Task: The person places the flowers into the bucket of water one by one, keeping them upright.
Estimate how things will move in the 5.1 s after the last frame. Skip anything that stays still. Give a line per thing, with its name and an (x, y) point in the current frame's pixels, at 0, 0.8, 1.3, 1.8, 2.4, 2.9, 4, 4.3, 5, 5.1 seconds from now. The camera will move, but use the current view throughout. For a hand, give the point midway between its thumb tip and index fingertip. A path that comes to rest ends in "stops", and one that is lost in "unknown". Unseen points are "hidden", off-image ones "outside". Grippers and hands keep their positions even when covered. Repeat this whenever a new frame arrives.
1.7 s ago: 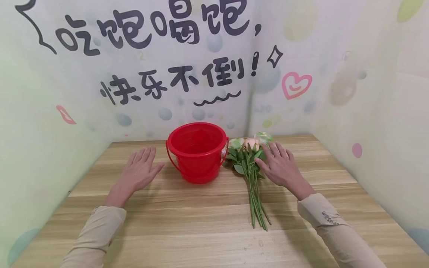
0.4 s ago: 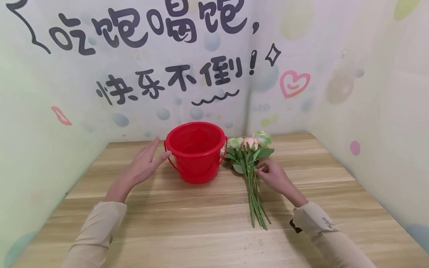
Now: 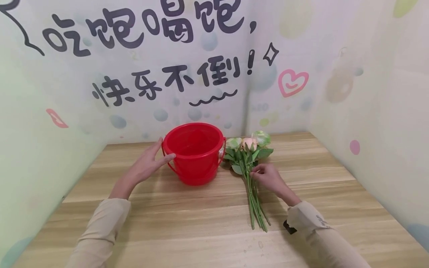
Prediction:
pink rose: (248, 158) (248, 158) (257, 150) (265, 138) (263, 131) (259, 127) (244, 114) (245, 112) (246, 105) (246, 104)
right hand: (250, 174) (250, 173) (255, 162) (260, 150) (257, 143) (253, 138) (236, 125) (235, 121) (235, 112) (236, 111)

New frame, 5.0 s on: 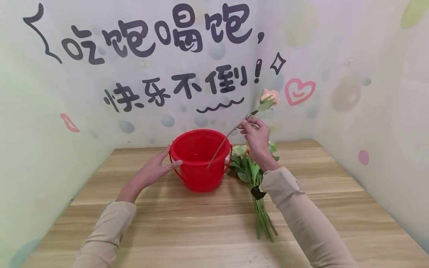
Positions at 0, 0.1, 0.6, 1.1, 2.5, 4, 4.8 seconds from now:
pink rose: (253, 113) (254, 112) (254, 110) (250, 112) (239, 122) (234, 124) (214, 131)
right hand: (242, 120) (243, 119) (243, 116) (239, 119) (231, 130) (227, 135) (229, 138)

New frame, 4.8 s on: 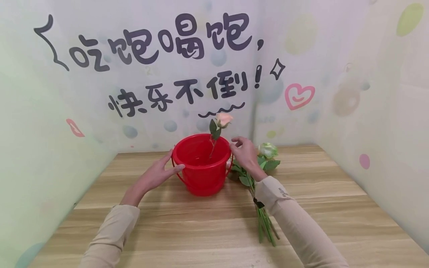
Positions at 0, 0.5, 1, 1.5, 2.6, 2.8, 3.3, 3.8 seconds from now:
right hand: (230, 142) (245, 147) (258, 157) (262, 170) (257, 188) stops

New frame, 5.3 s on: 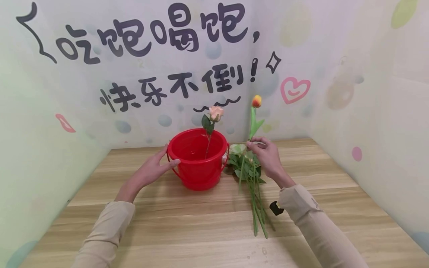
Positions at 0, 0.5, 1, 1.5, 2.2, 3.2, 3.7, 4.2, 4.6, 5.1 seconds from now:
orange tulip: (253, 129) (248, 121) (246, 114) (246, 110) (241, 113) (230, 121) (228, 122) (227, 123) (224, 134) (226, 136)
right hand: (247, 142) (241, 131) (238, 122) (239, 115) (233, 121) (223, 131) (222, 133) (220, 134) (220, 135) (230, 129)

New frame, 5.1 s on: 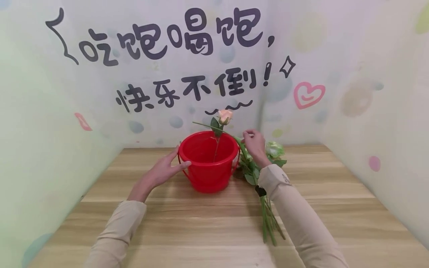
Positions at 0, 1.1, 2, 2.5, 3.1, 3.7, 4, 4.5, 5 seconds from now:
orange tulip: (237, 140) (236, 139) (241, 133) (244, 127) (240, 129) (233, 131) (228, 135) stops
right hand: (242, 133) (238, 137) (242, 128) (241, 128) (235, 133) (229, 138) (229, 140) (242, 138) (263, 150)

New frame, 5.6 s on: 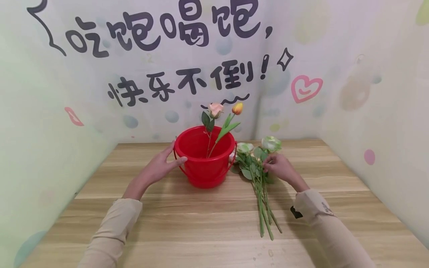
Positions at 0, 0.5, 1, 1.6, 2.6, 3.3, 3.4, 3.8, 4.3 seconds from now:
pale green rose: (265, 162) (265, 162) (265, 163) (265, 163) (270, 153) (271, 142) (270, 140) (264, 131) (258, 120)
right hand: (262, 165) (262, 172) (261, 174) (261, 171) (267, 157) (267, 145) (267, 143) (262, 132) (255, 117)

